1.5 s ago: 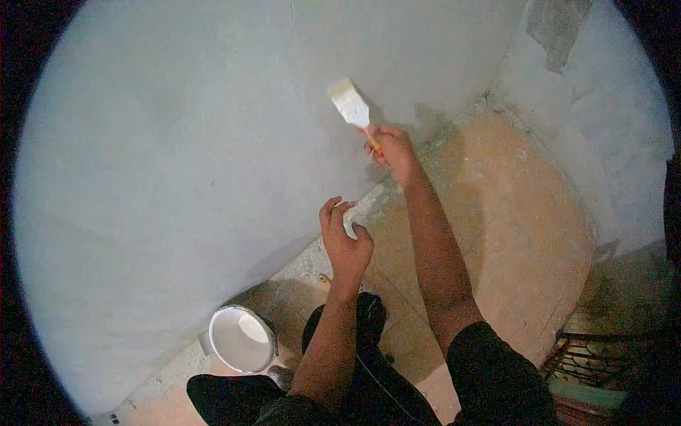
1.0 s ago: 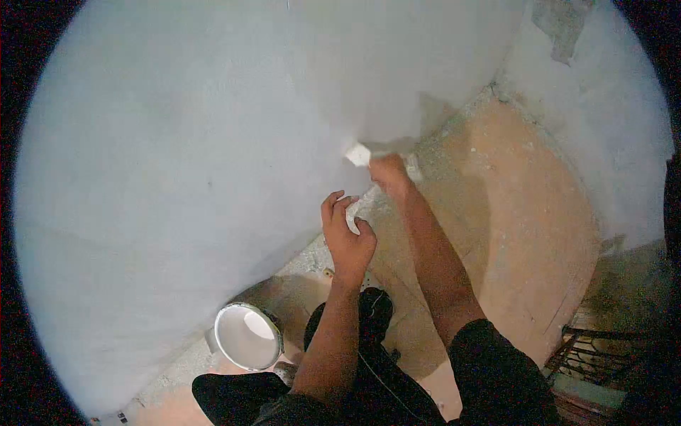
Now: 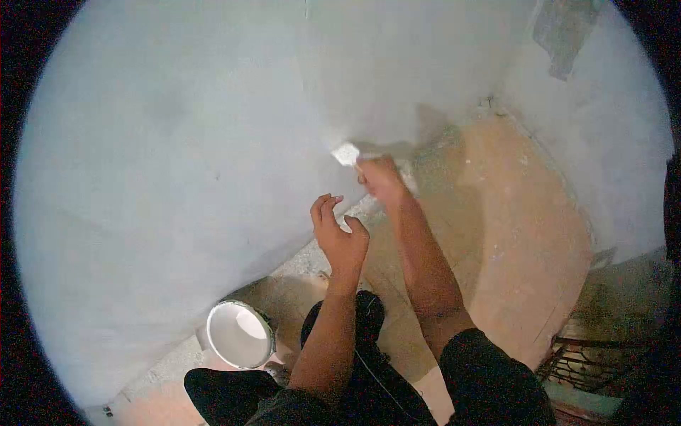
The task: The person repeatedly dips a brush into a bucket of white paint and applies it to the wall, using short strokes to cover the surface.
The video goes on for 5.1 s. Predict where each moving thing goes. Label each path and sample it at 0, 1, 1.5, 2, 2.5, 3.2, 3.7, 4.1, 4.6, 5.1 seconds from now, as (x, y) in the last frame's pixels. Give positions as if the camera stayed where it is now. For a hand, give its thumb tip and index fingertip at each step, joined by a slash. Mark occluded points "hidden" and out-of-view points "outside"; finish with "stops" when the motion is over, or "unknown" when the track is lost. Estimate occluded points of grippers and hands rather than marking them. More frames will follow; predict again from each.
paintbrush with yellow handle: (350, 158) (351, 132) outside (350, 112) (350, 20) (365, 182) (401, 283) (413, 301) (282, 341) (293, 327)
left hand: (346, 220)/(340, 199) (356, 216)/(349, 194) (357, 215)/(350, 195) (356, 219)/(348, 198) (352, 218)/(346, 196) (358, 215)/(354, 193) (357, 292)/(358, 274) (244, 355)/(245, 340) (233, 359)/(229, 343) (226, 351)/(220, 336)
right hand: (355, 158)/(357, 172) (359, 132)/(361, 149) outside (373, 123)/(372, 118) (371, 46)/(372, 30) (377, 195)/(374, 190) (405, 298)/(408, 295) (419, 326)/(417, 316) (308, 351)/(307, 339) (302, 329)/(305, 327)

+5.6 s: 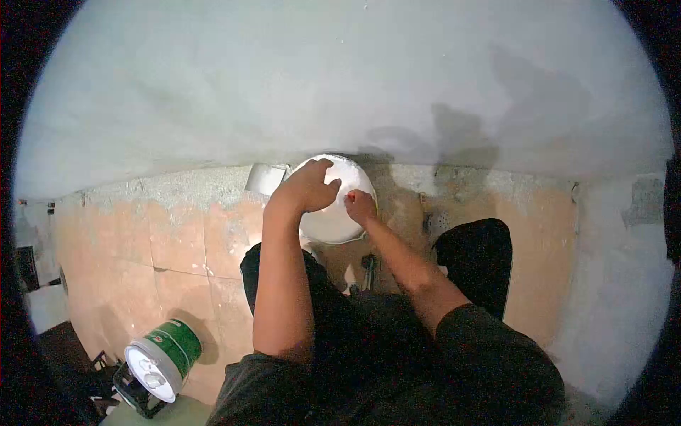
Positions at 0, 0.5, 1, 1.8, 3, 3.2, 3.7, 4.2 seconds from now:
paintbrush with yellow handle: (346, 197) hidden hidden (359, 210) (367, 202) (365, 204) (366, 206) (476, 177)
left hand: (339, 181)/(328, 164) (341, 182)/(330, 167) (340, 184)/(329, 168) (343, 184)/(329, 167) (366, 189)/(357, 190) (366, 187)/(356, 190) (363, 174)/(354, 198) (338, 183)/(344, 203)
right hand: (345, 195)/(350, 197) (339, 200)/(342, 203) (337, 203)/(341, 206) (367, 233)/(368, 219) (379, 222)/(378, 208) (379, 227)/(381, 212) (379, 226)/(376, 222) (482, 213)/(472, 210)

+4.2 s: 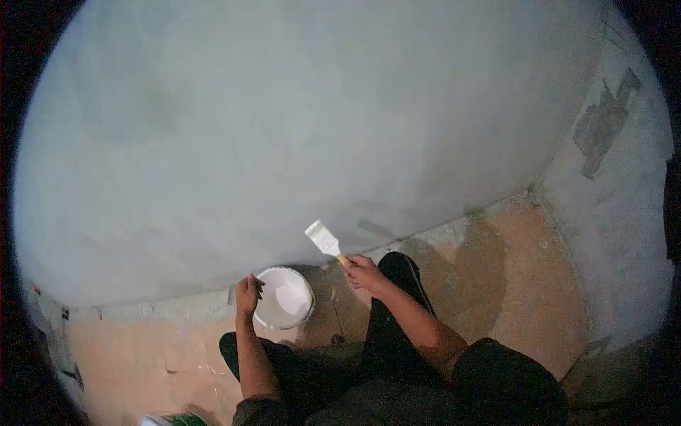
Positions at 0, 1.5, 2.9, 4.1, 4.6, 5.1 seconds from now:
paintbrush with yellow handle: (329, 245) (386, 200) (376, 104) (383, 151) (408, 24) (393, 149)
left hand: (249, 273)/(262, 286) (300, 211)/(313, 198) (321, 192)/(327, 172) (339, 206)/(343, 184) (356, 198)/(361, 174) (366, 208)/(369, 185)
right hand: (342, 266)/(340, 267) (396, 223)/(396, 211) (391, 130)/(386, 120) (397, 172)/(393, 162) (429, 43)/(427, 34) (405, 167)/(404, 159)

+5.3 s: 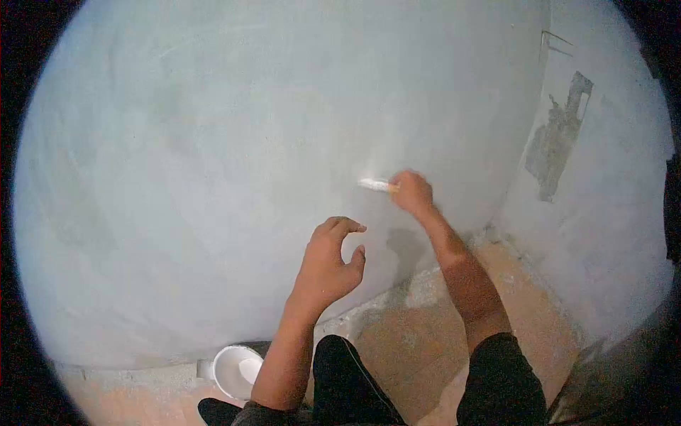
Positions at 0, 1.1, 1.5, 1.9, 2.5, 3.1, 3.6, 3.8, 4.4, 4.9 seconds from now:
paintbrush with yellow handle: (380, 186) (377, 201) (400, 68) (376, 166) (395, 96) (381, 206) (394, 99) (369, 137) (364, 138) (367, 153)
left hand: (360, 248)/(361, 229) (364, 236)/(365, 215) (361, 236)/(362, 214) (353, 250)/(354, 228) (350, 260)/(351, 239) (365, 263)/(367, 244) (358, 264)/(360, 247) (351, 262)/(354, 245) (361, 268)/(362, 251) (371, 233)/(371, 216)
right hand: (396, 192)/(395, 184) (391, 211)/(387, 202) (414, 87)/(412, 78) (385, 187)/(383, 175) (414, 99)/(414, 93) (392, 217)/(391, 211) (410, 115)/(409, 109) (382, 155)/(379, 147) (380, 137)/(380, 134) (374, 163)/(372, 172)

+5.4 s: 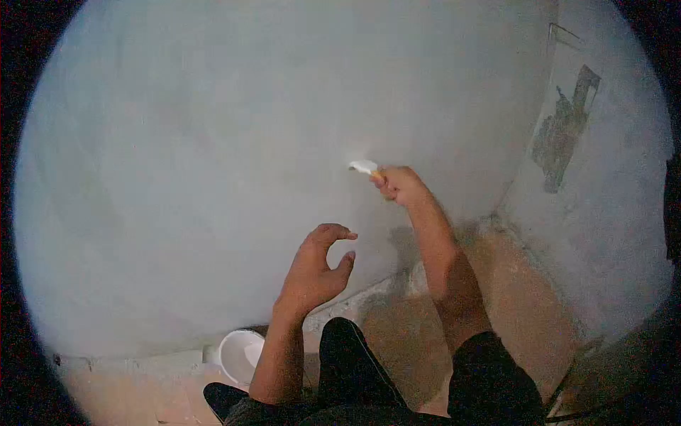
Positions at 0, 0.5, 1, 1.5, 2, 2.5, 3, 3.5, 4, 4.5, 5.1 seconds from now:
paintbrush with yellow handle: (368, 168) (344, 110) (355, 210) (347, 115) (352, 210) (347, 77) (354, 219) (365, 167) (353, 226) (347, 234) (361, 226)
left hand: (350, 255)/(353, 237) (325, 297)/(326, 281) (324, 295)/(326, 279) (332, 292)/(334, 274) (336, 291)/(337, 274) (334, 297)/(336, 281) (330, 311)/(331, 295) (350, 316)/(350, 302) (344, 316)/(347, 299) (330, 337)/(332, 324) (348, 322)/(351, 307)
right hand: (375, 175)/(375, 182) (366, 126)/(371, 130) (370, 224)/(371, 217) (363, 138)/(361, 124) (367, 218)/(365, 211) (364, 95)/(369, 91) (365, 236)/(362, 231) (380, 172)/(382, 162) (358, 236)/(350, 243) (352, 234)/(357, 242) (368, 249)/(371, 233)

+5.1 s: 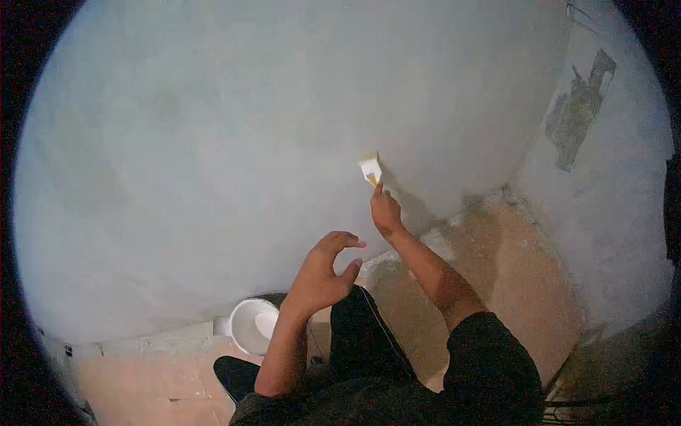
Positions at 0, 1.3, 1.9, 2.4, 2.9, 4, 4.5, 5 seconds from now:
paintbrush with yellow handle: (372, 174) (324, 173) (299, 262) (288, 268) (287, 274) (292, 266) (295, 265) (302, 273)
left hand: (358, 261)/(363, 244) (275, 183)/(270, 184) (225, 229)/(225, 227) (219, 238)/(219, 236) (224, 234)/(222, 234) (230, 229)/(227, 228) (253, 240)/(247, 238) (259, 242)/(254, 240)
right hand: (380, 199)/(383, 182) (330, 181)/(330, 189) (305, 261)/(311, 263) (289, 265)/(297, 269) (285, 271)/(295, 274) (298, 275)/(307, 272) (310, 272)/(314, 278) (317, 279)/(321, 280)

